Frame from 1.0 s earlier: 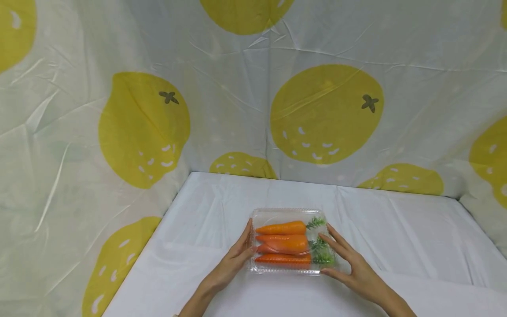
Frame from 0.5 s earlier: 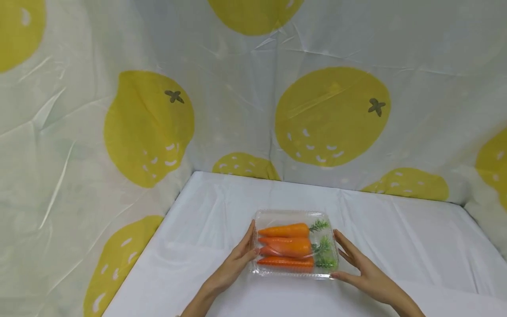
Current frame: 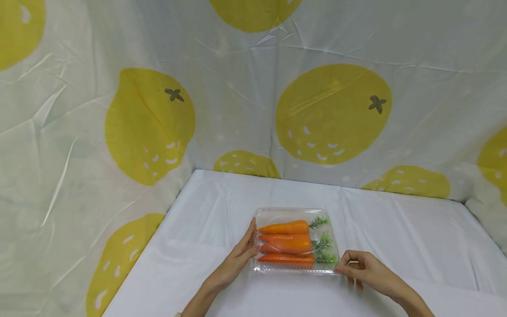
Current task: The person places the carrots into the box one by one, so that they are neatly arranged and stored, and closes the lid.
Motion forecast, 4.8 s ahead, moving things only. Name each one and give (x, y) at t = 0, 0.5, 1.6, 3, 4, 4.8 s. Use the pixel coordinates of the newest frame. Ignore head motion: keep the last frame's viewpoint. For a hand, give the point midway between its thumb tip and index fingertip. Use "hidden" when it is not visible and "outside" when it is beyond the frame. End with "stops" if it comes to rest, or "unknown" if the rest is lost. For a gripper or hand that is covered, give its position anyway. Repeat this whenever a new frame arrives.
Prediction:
left hand: (252, 232) (252, 231) (252, 234) (247, 247) (245, 267) (246, 271)

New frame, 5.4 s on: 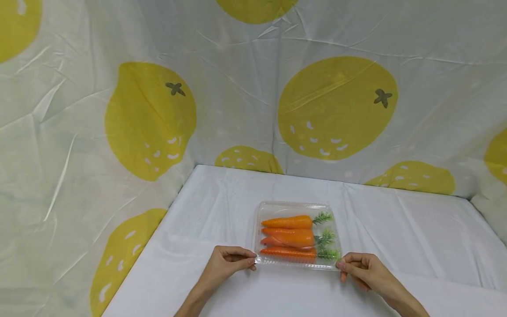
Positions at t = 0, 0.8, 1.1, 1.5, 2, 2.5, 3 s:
right hand: (335, 268) (334, 268) (334, 268) (334, 269) (334, 269) (335, 254) (335, 255)

